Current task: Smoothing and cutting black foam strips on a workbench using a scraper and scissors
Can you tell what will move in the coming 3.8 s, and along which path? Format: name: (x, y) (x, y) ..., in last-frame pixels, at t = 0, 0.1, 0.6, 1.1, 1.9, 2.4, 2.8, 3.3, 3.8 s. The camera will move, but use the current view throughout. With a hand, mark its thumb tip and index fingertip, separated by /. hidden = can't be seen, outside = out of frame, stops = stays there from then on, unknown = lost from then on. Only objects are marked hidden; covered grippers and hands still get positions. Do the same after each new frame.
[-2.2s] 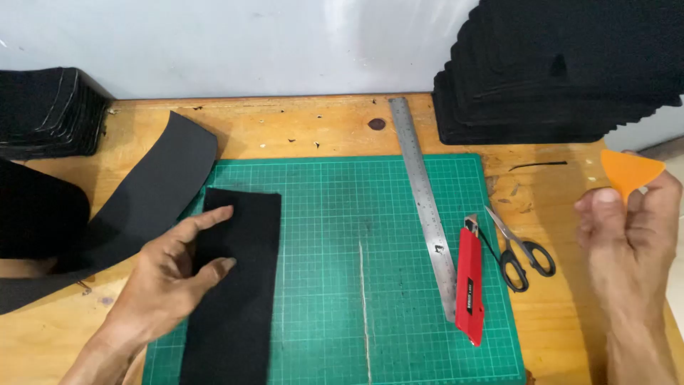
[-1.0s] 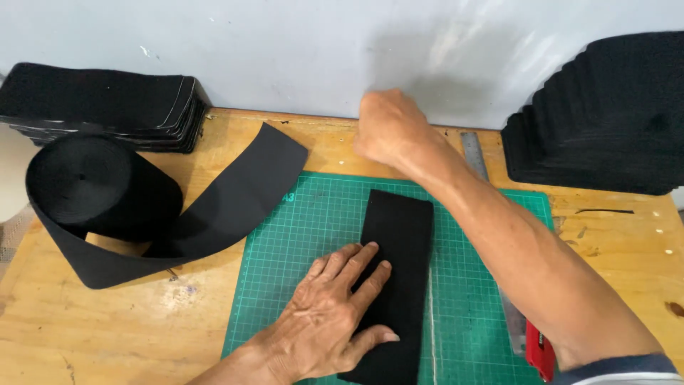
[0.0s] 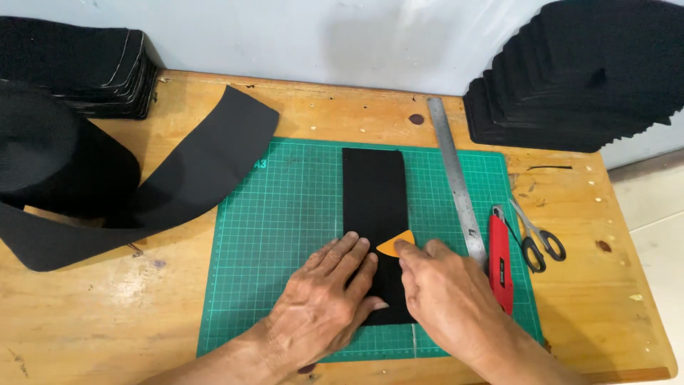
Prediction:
orange plastic scraper: (398, 245) (398, 238) (396, 144) (384, 180) (402, 196) (400, 250) (360, 153) (407, 189) (448, 231)
left hand: (385, 301)/(375, 256) (383, 304)/(374, 258) (383, 305)/(371, 260) (380, 305)/(370, 264) (389, 318)/(383, 278) stops
right hand: (406, 268)/(397, 241) (405, 262)/(399, 233) (411, 146)/(400, 140) (394, 189)/(383, 180) (410, 214)/(394, 194) (409, 274)/(391, 244) (371, 163)/(364, 150) (411, 204)/(415, 176) (445, 224)/(458, 238)

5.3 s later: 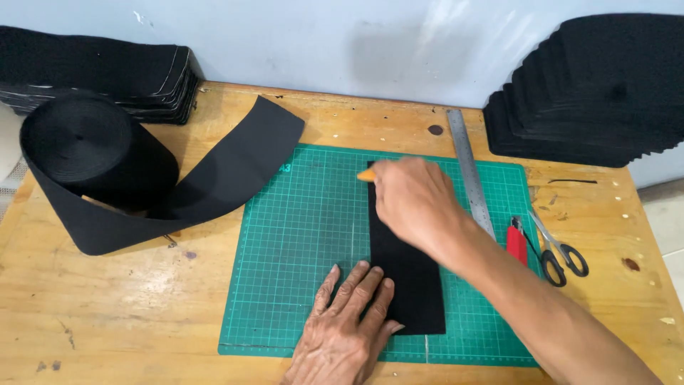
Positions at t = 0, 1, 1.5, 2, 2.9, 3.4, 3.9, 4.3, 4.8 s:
black rectangular foam strip: (405, 248) (405, 248) (405, 248) (405, 248) (405, 248) (405, 248) (376, 207) (377, 219) (401, 244)
orange plastic scraper: (368, 175) (399, 241) (437, 170) (426, 265) (428, 233) (451, 159) (499, 232) (504, 230) (429, 280)
left hand: (402, 320)/(390, 281) (402, 319)/(390, 287) (402, 319)/(392, 283) (401, 318)/(394, 284) (400, 316)/(395, 285) (398, 318)/(393, 273) (365, 245)/(361, 203) (392, 319)/(389, 270) (422, 359)/(419, 327)
right hand: (382, 176)/(387, 189) (406, 259)/(393, 235) (439, 182)/(444, 139) (432, 294)/(419, 261) (441, 253)/(422, 228) (462, 164)/(450, 155) (498, 240)/(489, 223) (497, 240)/(492, 210) (445, 314)/(421, 274)

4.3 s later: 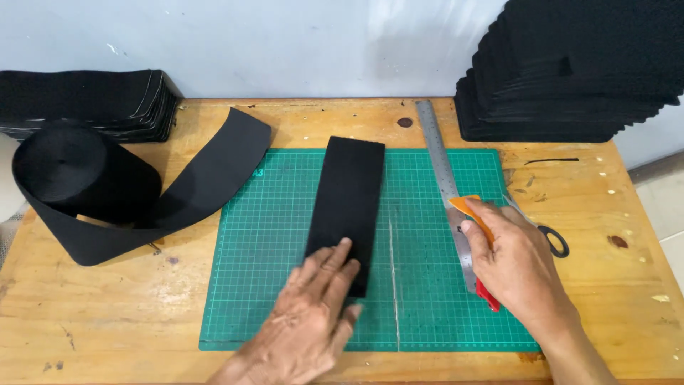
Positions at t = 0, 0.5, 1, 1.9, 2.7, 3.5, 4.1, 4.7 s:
black rectangular foam strip: (346, 214) (367, 235) stops
orange plastic scraper: (473, 215) (404, 270) (385, 166) (361, 157) (346, 152) (338, 165) (333, 145) (359, 179)
left hand: (360, 309)/(357, 261) (395, 347)/(390, 316) (369, 340)/(388, 315) (377, 338)/(387, 317) (360, 351)/(372, 314) (346, 354)/(359, 313) (347, 348)/(360, 313) (341, 339)/(360, 314)
right hand: (468, 225)/(462, 197) (420, 303)/(397, 265) (399, 172)/(391, 164) (377, 162)/(367, 154) (361, 155)/(358, 160) (362, 169)/(361, 184) (362, 155)/(353, 161) (371, 194)/(362, 185)

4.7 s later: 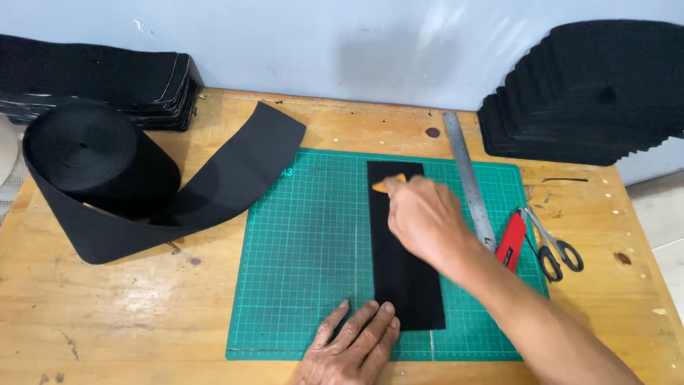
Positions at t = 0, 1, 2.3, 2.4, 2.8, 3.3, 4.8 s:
black rectangular foam strip: (403, 246) (403, 246) (403, 246) (403, 246) (403, 246) (389, 238) (358, 221)
orange plastic scraper: (389, 184) (431, 240) (423, 172) (402, 224) (397, 139) (583, 194) (646, 243)
red utility knife: (511, 244) (511, 244) (511, 244) (511, 244) (509, 250) (547, 245) (547, 245)
left hand: (381, 347)/(398, 321) (384, 334)/(399, 318) (397, 355)/(404, 319) (394, 349)/(402, 318) (397, 351)/(405, 319) (395, 307)/(341, 281) (363, 235)/(357, 233)
right hand: (402, 200)/(390, 190) (428, 257)/(409, 243) (415, 183)/(393, 178) (408, 250)/(377, 237) (398, 149)/(395, 161) (514, 200)/(534, 182) (575, 257)/(564, 246)

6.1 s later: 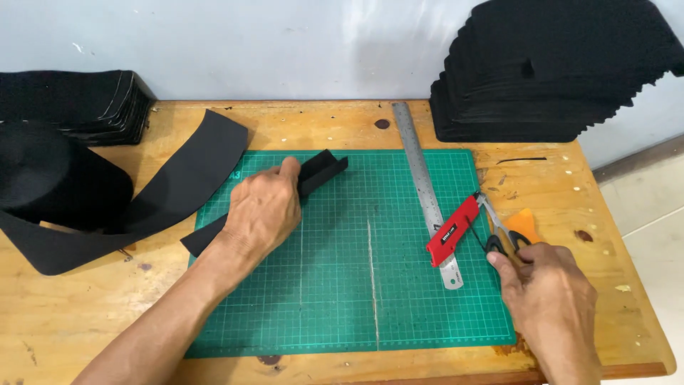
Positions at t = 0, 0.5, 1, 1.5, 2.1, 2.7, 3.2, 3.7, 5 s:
black rectangular foam strip: (297, 184) (301, 195) (287, 210) (310, 210) (279, 158) (294, 170) (293, 164) (294, 167) (299, 176)
black-handled scissors: (501, 230) (502, 233) (510, 206) (377, 160) (370, 194) stops
left hand: (277, 182)/(287, 185) (326, 177)/(286, 186) (321, 180)/(318, 164) (354, 188)/(343, 168) (328, 141)/(317, 99) (338, 148)/(324, 111) (337, 142)/(322, 108) (333, 147)/(328, 103) (340, 148)/(328, 134)
right hand: (494, 257)/(523, 256) (507, 261)/(528, 257) (496, 238)/(539, 220) (363, 186)/(385, 165) (367, 212)/(365, 226) (369, 216)/(373, 226) (367, 215)/(371, 225) (367, 212)/(372, 231) (373, 215)/(377, 228)

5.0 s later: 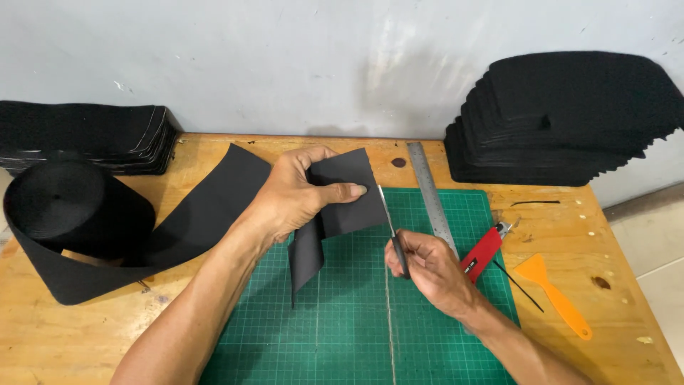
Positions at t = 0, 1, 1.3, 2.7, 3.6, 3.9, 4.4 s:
black rectangular foam strip: (323, 218) (331, 228) (334, 228) (336, 239) (331, 240) (333, 249) (348, 249)
black-handled scissors: (393, 235) (397, 237) (399, 238) (401, 234) (438, 202) stops
left hand: (363, 192)/(351, 178) (373, 199)/(364, 194) (374, 195)/(365, 197) (381, 211)/(367, 212) (360, 213)/(360, 204) (370, 226)/(369, 212) (365, 226)/(365, 218)
right hand: (391, 256)/(395, 270) (395, 249)/(397, 267) (396, 248)/(400, 269) (393, 247)/(398, 261) (440, 210)/(405, 231) (412, 218)/(411, 228) (415, 224)/(430, 217)

